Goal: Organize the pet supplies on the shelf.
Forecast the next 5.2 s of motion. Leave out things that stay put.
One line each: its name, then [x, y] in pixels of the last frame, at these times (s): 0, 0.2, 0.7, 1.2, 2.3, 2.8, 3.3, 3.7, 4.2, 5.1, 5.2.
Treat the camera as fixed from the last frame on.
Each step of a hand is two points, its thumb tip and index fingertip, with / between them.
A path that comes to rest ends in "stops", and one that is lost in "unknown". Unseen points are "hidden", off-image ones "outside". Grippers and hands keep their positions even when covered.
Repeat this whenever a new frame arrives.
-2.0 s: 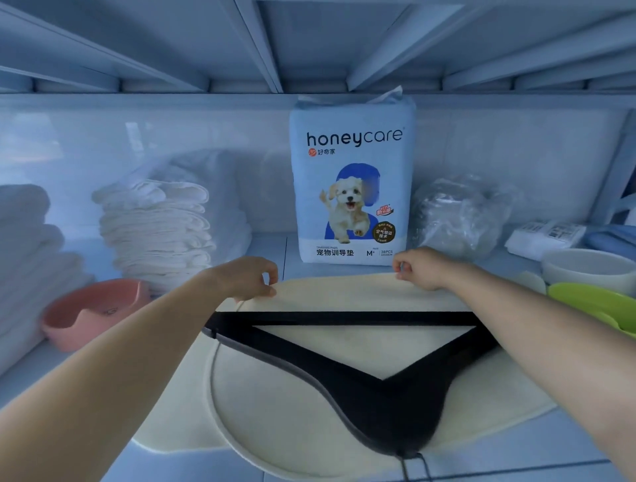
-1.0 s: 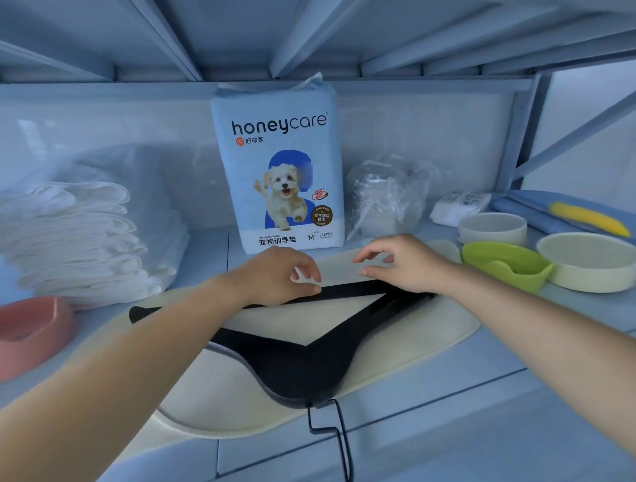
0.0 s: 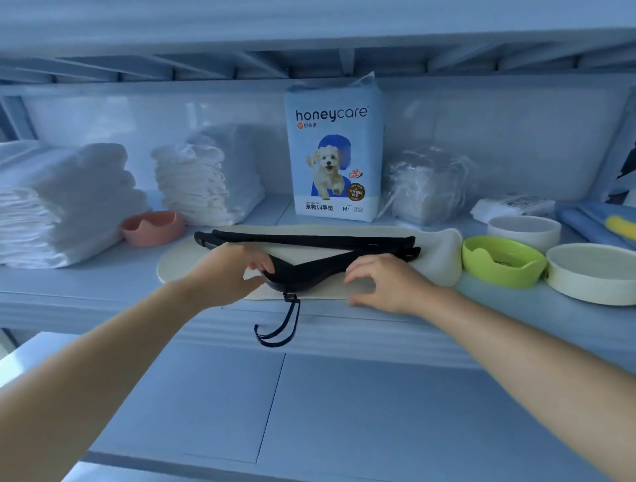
cream oval silicone mats: [310, 260] [310, 260] [304, 257] [289, 260] [302, 257] stops
black clothes hangers: [296, 273] [296, 273] [296, 273] [296, 273] [265, 261] [285, 262] [280, 266] [293, 262] [283, 261] [484, 257] [484, 257]
left hand: [264, 278]/[272, 272] [262, 300]/[264, 274] [226, 288]/[252, 290] [191, 278]/[211, 280] [290, 282]/[287, 273] [295, 271]/[295, 269] [283, 278]/[287, 272] [308, 273]/[310, 266] [351, 267]/[358, 245] [485, 281]/[491, 266] [507, 280]/[515, 265]
right hand: [345, 298]/[341, 280] [342, 296]/[342, 287] [356, 294]/[346, 296] [314, 294]/[308, 293] [331, 267]/[330, 240] [350, 268]/[342, 249] [344, 268]/[335, 250] [363, 267]/[355, 250] [394, 270]/[387, 249] [523, 289]/[515, 268] [545, 290]/[539, 269]

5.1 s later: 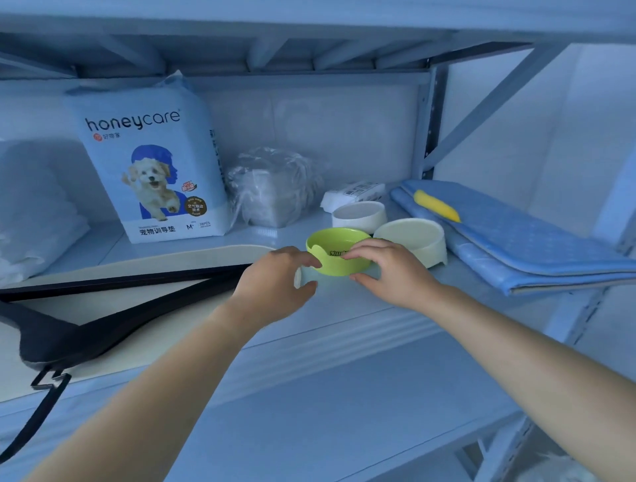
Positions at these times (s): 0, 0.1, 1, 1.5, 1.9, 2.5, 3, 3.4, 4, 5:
cream pet bowl with paw print: [411, 241] [411, 241] [416, 241] [428, 238] [434, 231] [425, 238] [417, 237] [421, 247] stops
left hand: [316, 279]/[321, 262] [335, 274]/[341, 256] [423, 261]/[437, 230] [438, 250]/[439, 219] [452, 236]/[455, 206] [443, 197]/[448, 198] [423, 209]/[438, 193] [430, 233]/[433, 235] [425, 256]/[426, 243] [367, 225]/[368, 212]
right hand: [352, 277]/[343, 259] [370, 273]/[362, 254] [454, 255]/[444, 226] [462, 246]/[448, 215] [465, 235]/[454, 206] [472, 206]/[453, 199] [466, 231]/[458, 219] [449, 250]/[452, 244] [450, 248]/[444, 239] [392, 219]/[377, 202]

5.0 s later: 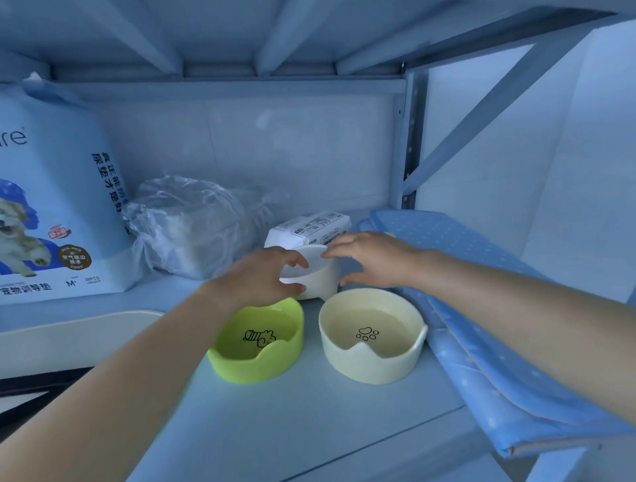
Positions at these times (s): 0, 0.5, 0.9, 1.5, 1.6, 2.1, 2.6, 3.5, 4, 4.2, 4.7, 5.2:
small white pet bowl: [312, 273] [308, 273] [310, 274] [307, 253] [307, 252] [318, 256] [314, 257] [314, 276] stops
left hand: [304, 288]/[309, 267] [300, 288]/[306, 270] [308, 292]/[312, 263] [287, 258]/[302, 232] [289, 245]/[305, 220] [304, 234]/[321, 217] [300, 245]/[311, 204] [304, 282]/[313, 275] [303, 285]/[312, 283] [303, 284]/[311, 282] [300, 272]/[310, 263] [186, 226]/[190, 206]
right hand: [340, 279]/[321, 253] [337, 279]/[313, 263] [334, 276]/[316, 269] [328, 260]/[317, 243] [332, 254]/[316, 229] [352, 243]/[310, 234] [355, 267]/[334, 241] [340, 285]/[341, 274] [340, 289]/[337, 283] [340, 288]/[337, 283] [331, 272]/[332, 268] [246, 231]/[238, 217]

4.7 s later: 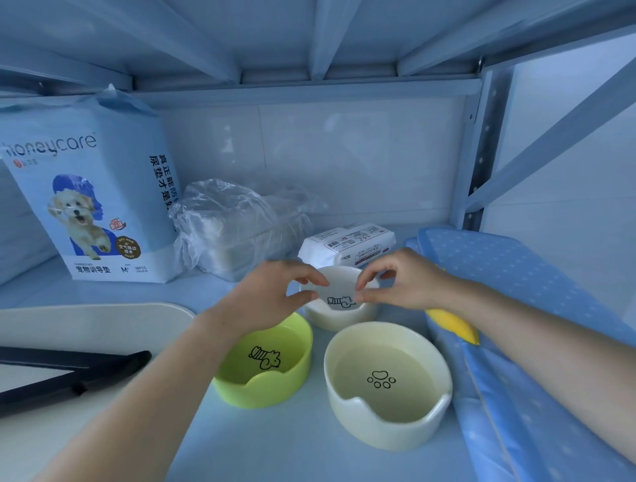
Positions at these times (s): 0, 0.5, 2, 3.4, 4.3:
left hand: [318, 293]/[330, 285] [215, 230]/[222, 211] [236, 246]/[241, 219] [313, 265]/[332, 267] [317, 257]/[332, 237]
right hand: [352, 298]/[355, 293] [270, 242]/[266, 225] [283, 225]/[258, 218] [350, 262]/[337, 242] [345, 251]/[335, 237]

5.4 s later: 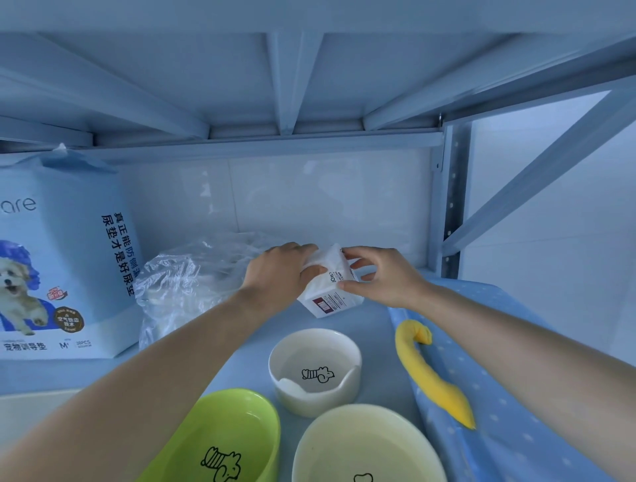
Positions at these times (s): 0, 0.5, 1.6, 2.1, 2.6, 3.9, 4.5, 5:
white wipes pack: [329, 283] [330, 286] [332, 276] [331, 276] [331, 286] [316, 299] stops
left hand: [322, 261]/[316, 250] [309, 271]/[329, 246] [296, 294]/[327, 267] [305, 315]/[323, 292] [314, 308]/[320, 290] [323, 311]/[328, 288] [409, 360]/[412, 329] outside
right hand: [339, 283]/[336, 255] [346, 266]/[344, 261] [349, 286]/[341, 249] [343, 299]/[332, 275] [344, 309]/[330, 302] [352, 309]/[339, 284] [425, 357]/[412, 339] outside

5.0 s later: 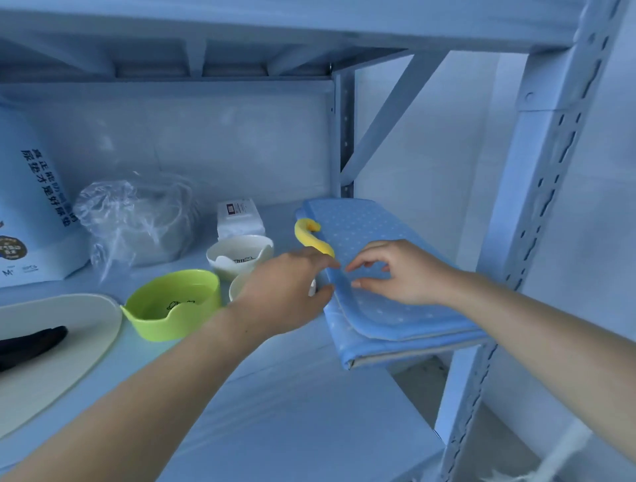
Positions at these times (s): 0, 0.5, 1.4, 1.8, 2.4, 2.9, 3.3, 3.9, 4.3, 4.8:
folded blue polka-dot mat with yellow handle: [383, 268] [383, 268] [360, 262] [352, 265] [343, 267] [343, 268] [340, 269] [352, 265] stops
left hand: [333, 281]/[343, 259] [394, 339]/[396, 309] [473, 372]/[459, 322] [465, 310]/[441, 304] [436, 315]/[404, 281] [429, 310]/[407, 283] [428, 313]/[408, 286] [503, 364]/[467, 328] [477, 371]/[462, 322] [476, 359]/[447, 316]
right hand: [352, 283]/[345, 272] [412, 326]/[404, 303] [487, 346]/[456, 318] [466, 295]/[450, 291] [436, 305]/[409, 278] [436, 307]/[412, 278] [441, 300]/[420, 274] [508, 347]/[478, 319] [500, 367]/[462, 311] [491, 341]/[457, 301]

